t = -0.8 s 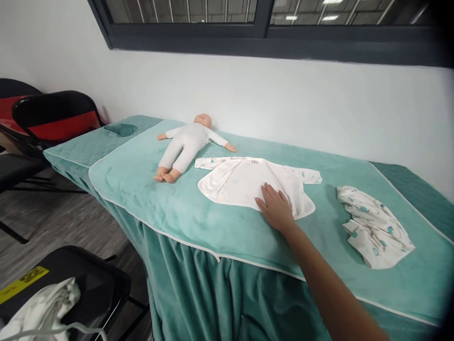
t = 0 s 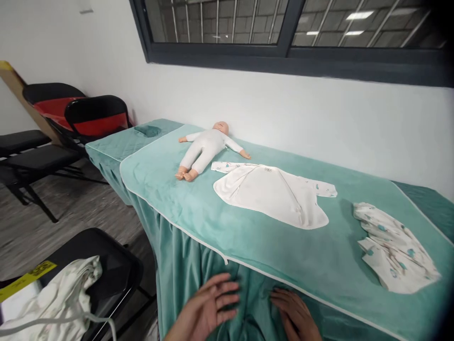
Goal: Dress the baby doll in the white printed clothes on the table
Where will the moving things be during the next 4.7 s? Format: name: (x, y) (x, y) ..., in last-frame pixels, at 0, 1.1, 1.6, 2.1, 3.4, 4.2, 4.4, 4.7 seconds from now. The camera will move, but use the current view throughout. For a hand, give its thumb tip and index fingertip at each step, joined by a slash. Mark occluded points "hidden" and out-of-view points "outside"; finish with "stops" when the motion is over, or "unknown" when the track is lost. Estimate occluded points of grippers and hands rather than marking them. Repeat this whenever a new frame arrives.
baby doll: (210, 145) (206, 139) (236, 144) (273, 177) (279, 183) (279, 188) (275, 191) (276, 188)
white printed baby shirt: (271, 192) (271, 192) (271, 192) (271, 192) (249, 194) (248, 190) stops
left hand: (219, 286)/(235, 281) (197, 170)/(192, 171) (229, 189)/(222, 188) (273, 237)/(267, 230) (244, 171)/(242, 169) (239, 164)/(236, 165) (241, 167)/(240, 169) (240, 168)/(240, 167)

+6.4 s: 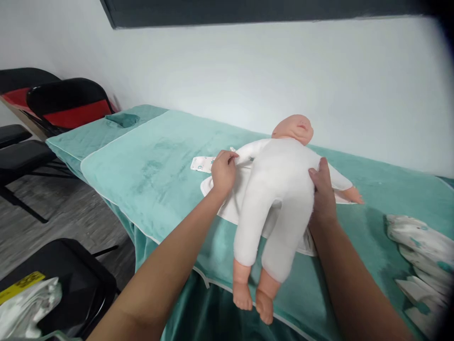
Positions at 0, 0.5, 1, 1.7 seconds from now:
baby doll: (280, 182) (263, 188) (264, 193) (262, 195)
white printed baby shirt: (238, 194) (287, 212) (247, 187) (247, 179)
left hand: (231, 161)/(239, 159) (244, 150)/(251, 150) (259, 140)/(261, 139) (248, 215)/(252, 198)
right hand: (311, 170)/(324, 159) (287, 171)/(302, 155) (280, 172)/(292, 161) (292, 173)/(294, 168)

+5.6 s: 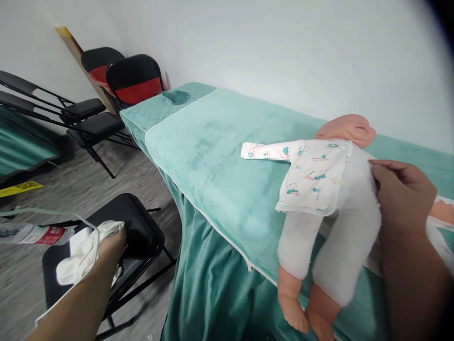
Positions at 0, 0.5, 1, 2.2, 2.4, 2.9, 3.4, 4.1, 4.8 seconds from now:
baby doll: (340, 194) (340, 194) (340, 194) (302, 185) (310, 186) (315, 194) stops
white printed baby shirt: (318, 175) (318, 175) (313, 167) (408, 209) (441, 224) (405, 180) (331, 182) (324, 184) (317, 179)
right hand: (372, 171)/(372, 161) (381, 173)/(378, 166) (418, 202)/(437, 206) unknown

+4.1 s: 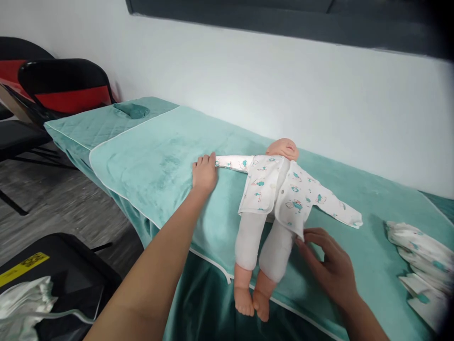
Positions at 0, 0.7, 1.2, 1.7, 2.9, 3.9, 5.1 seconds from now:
white printed baby shirt: (278, 191) (273, 187) (275, 186) (280, 187) (273, 188) (278, 187) (286, 181)
left hand: (214, 166)/(214, 154) (204, 164)/(203, 152) (203, 161)/(203, 153) (203, 164)/(206, 161) stops
right hand: (302, 244)/(303, 241) (311, 196)/(314, 184) (308, 195)/(306, 205) (315, 192)/(313, 195) (270, 161)/(272, 158) (284, 160)/(277, 151) (283, 201)/(283, 209)

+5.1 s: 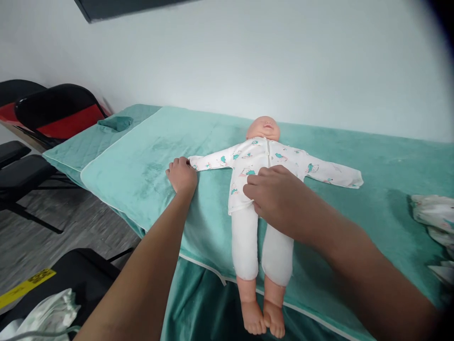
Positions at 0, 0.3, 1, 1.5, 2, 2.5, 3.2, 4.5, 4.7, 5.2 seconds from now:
baby doll: (264, 194) (264, 194) (262, 191) (269, 177) (275, 169) (276, 189) stops
white printed baby shirt: (265, 172) (266, 172) (291, 186) (295, 163) (291, 154) (294, 180) stops
white printed baby pants: (436, 227) (436, 227) (436, 227) (436, 227) (436, 227) (436, 227) (424, 277) hidden hidden hidden
left hand: (186, 166)/(190, 163) (186, 166)/(190, 163) (203, 172)/(203, 169) (254, 160)/(253, 157) (239, 169)/(243, 166) (225, 217)/(230, 212) (274, 250)/(266, 218) unknown
right hand: (261, 197)/(261, 207) (262, 195)/(265, 207) (302, 179)/(302, 200) (301, 175)/(291, 173) (302, 180)/(298, 170) (434, 276)/outside outside/(450, 227) unknown

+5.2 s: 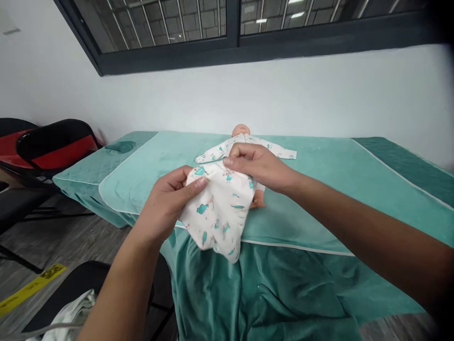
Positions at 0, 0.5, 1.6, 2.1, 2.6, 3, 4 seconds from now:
white printed baby pants: (219, 207) (221, 207) (215, 199) (220, 209) (241, 207) (256, 219) (256, 187)
left hand: (208, 181)/(203, 187) (191, 192)/(194, 202) (208, 169)/(207, 169) (208, 174)/(209, 165) (234, 206)/(235, 194) (249, 200)/(253, 201) (259, 164)/(258, 164)
right hand: (223, 162)/(238, 167) (232, 171)/(239, 166) (222, 172)/(222, 177) (223, 184)/(217, 190) (249, 172)/(237, 176) (268, 198)/(266, 193) (271, 162)/(268, 159)

